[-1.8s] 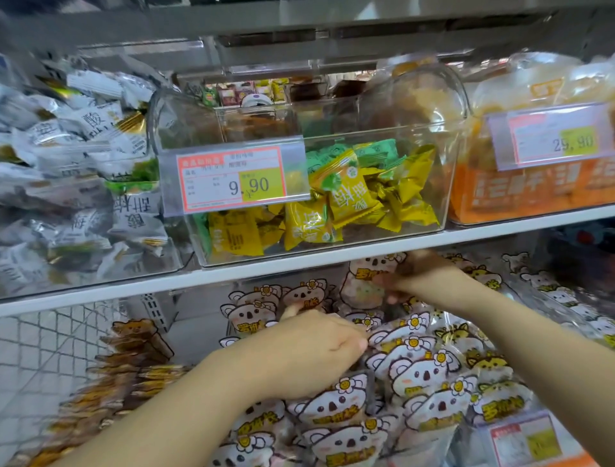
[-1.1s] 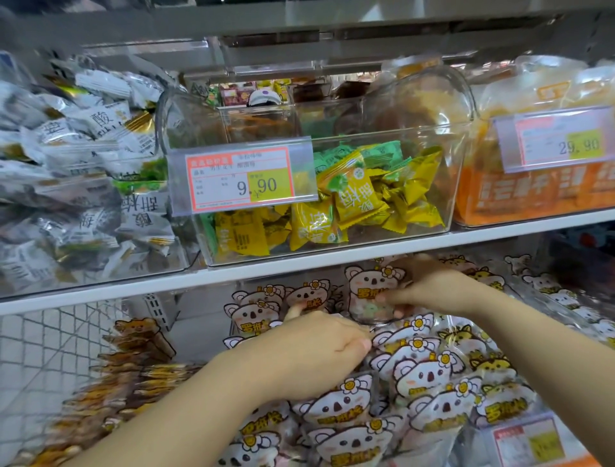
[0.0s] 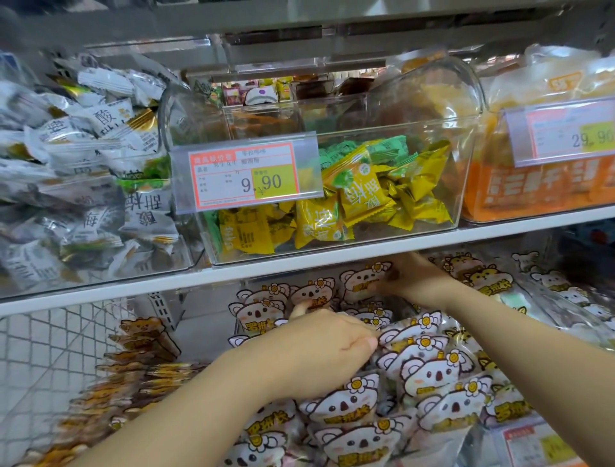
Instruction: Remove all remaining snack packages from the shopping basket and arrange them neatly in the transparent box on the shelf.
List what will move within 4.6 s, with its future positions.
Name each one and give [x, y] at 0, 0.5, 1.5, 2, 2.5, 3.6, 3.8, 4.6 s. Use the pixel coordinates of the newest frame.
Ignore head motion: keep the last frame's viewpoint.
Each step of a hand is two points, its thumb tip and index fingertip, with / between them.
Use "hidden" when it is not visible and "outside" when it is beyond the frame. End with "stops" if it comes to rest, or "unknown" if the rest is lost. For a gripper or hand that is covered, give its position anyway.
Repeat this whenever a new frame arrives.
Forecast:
left hand: [367, 334]/[367, 353] [369, 333]/[368, 355] [369, 326]/[375, 308] outside outside outside outside unknown
right hand: [367, 291]/[368, 269] [354, 303]/[364, 285] [436, 288]/[425, 277] outside outside outside outside outside

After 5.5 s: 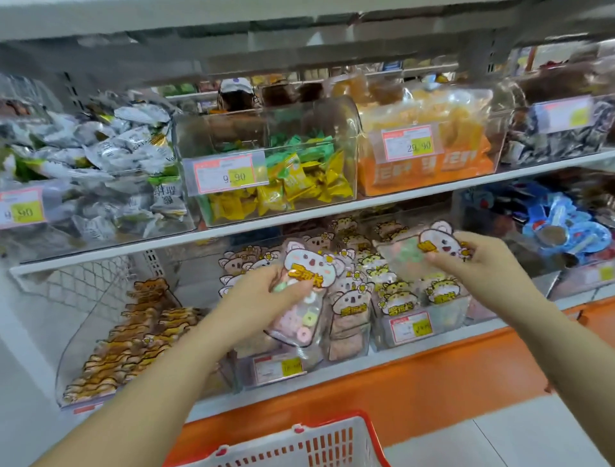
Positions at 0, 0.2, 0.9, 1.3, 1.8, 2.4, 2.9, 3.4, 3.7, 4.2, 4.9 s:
koala candy packet: [423, 249] [385, 237] [327, 237] [322, 242] [323, 247] [318, 252] [316, 238] [316, 238] [316, 238] hidden hidden
koala candy packet: [304, 294] [335, 291] [329, 306] [331, 309] [330, 308] [330, 309] [326, 274] [398, 243] [373, 231] [329, 244] [323, 250]
left hand: [313, 283]/[300, 291] [351, 286]/[323, 282] [344, 312]/[315, 301] [339, 311]/[320, 302] [340, 309]/[321, 304] [340, 312]/[327, 302] [344, 269]/[332, 272] [324, 256]/[317, 240] [335, 271]/[330, 274] [332, 276]/[329, 282] [324, 267]/[323, 257]
right hand: [425, 256]/[426, 254] [392, 242]/[387, 237] [338, 237]/[335, 223] [328, 238]/[322, 219] [324, 251]/[327, 231] [322, 259]/[315, 235] [354, 259]/[367, 268] [403, 248]/[404, 255] [378, 240]/[383, 241] [335, 243]/[341, 225] [329, 263]/[323, 235]

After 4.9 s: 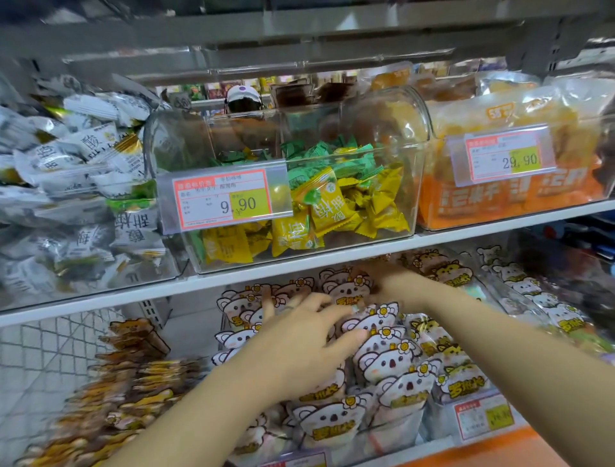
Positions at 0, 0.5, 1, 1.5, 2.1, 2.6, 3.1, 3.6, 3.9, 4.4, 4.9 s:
left hand: [363, 330]/[357, 308] [311, 315]/[312, 286] [268, 310]/[274, 302] [285, 300]/[292, 296] [299, 320]/[296, 291] [295, 344]/[279, 294] [309, 383]/[281, 315] outside/[234, 415] [274, 466]/[267, 370] [256, 465]/[248, 366] outside
right hand: [359, 307]/[349, 268] [361, 295]/[360, 282] [323, 324]/[302, 314] [326, 297]/[324, 287] [300, 319]/[302, 299] [315, 354]/[321, 294] [317, 386]/[330, 307] [300, 320]/[293, 318] [331, 313]/[321, 321] [329, 329]/[316, 318] outside

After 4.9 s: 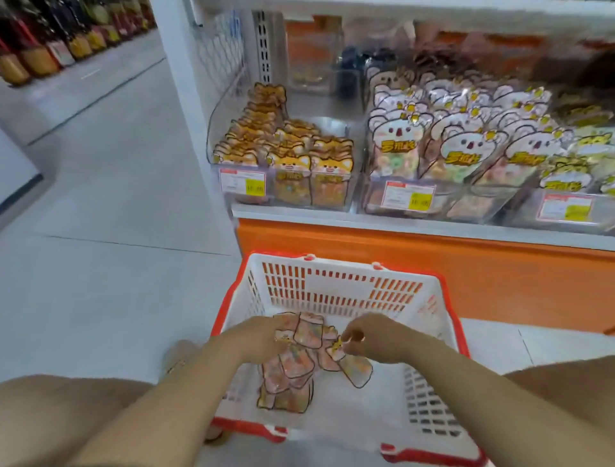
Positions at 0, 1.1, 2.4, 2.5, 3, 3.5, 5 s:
orange fox candy packets: [354, 367] [343, 386] [363, 327] [367, 317] [403, 256] [385, 200] [334, 195]
orange fox candy packet: [294, 358] [294, 366] [303, 341] [308, 339] [314, 269] [350, 202] [326, 201]
left hand: [289, 342]/[291, 325] [294, 361]/[284, 356] [290, 332]/[305, 327] [288, 329]/[307, 319] [312, 237]/[305, 240] [339, 201]/[357, 201] [328, 214]/[336, 131]
right hand: [341, 348]/[345, 346] [341, 387]/[344, 384] [363, 325]/[358, 317] [366, 314]/[360, 306] [392, 238]/[396, 235] [356, 215]/[372, 187] [340, 203]/[344, 168]

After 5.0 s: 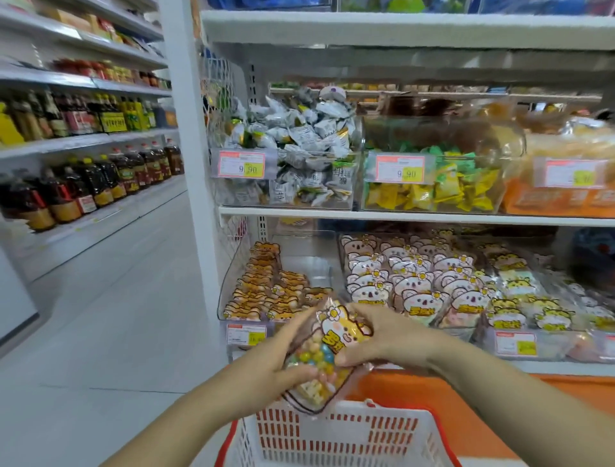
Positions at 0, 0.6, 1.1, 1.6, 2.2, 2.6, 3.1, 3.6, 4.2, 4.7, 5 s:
orange fox candy packets: [325, 354] [295, 250] [291, 265] [296, 263] [279, 259] [292, 268] stops
orange fox candy packet: [319, 360] [292, 252] [290, 266] [295, 266] [278, 263] [287, 272] hidden hidden hidden hidden hidden
left hand: [321, 371]/[322, 304] [275, 287]/[274, 269] [272, 283]/[275, 267] [271, 282]/[276, 268] [263, 291]/[271, 280] [291, 451]/[299, 444] outside outside outside outside outside
right hand: [330, 367]/[331, 324] [312, 258]/[295, 241] [295, 266]/[293, 269] [289, 273]/[302, 270] [273, 273]/[279, 253] [330, 460]/[326, 456] outside outside outside outside outside

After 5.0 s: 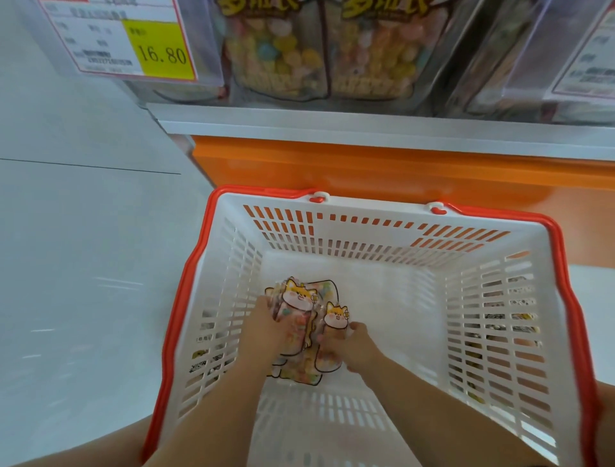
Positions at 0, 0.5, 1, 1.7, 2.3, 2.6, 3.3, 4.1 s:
orange fox candy packet: [332, 337] [332, 341] [345, 340] [356, 315] [566, 327] hidden hidden outside
orange fox candy packet: [329, 339] [328, 341] [342, 341] [353, 316] [613, 391] hidden hidden outside
orange fox candy packet: [294, 314] [312, 332] [324, 335] [347, 314] [566, 363] hidden hidden outside
left hand: [293, 317]/[278, 313] [307, 327]/[301, 322] [327, 331]/[318, 330] [355, 294]/[343, 288] [517, 300]/[524, 243] unknown
right hand: [315, 336]/[344, 331] [323, 352]/[324, 342] [323, 339]/[339, 318] [364, 293]/[347, 299] [468, 255]/[440, 218] unknown

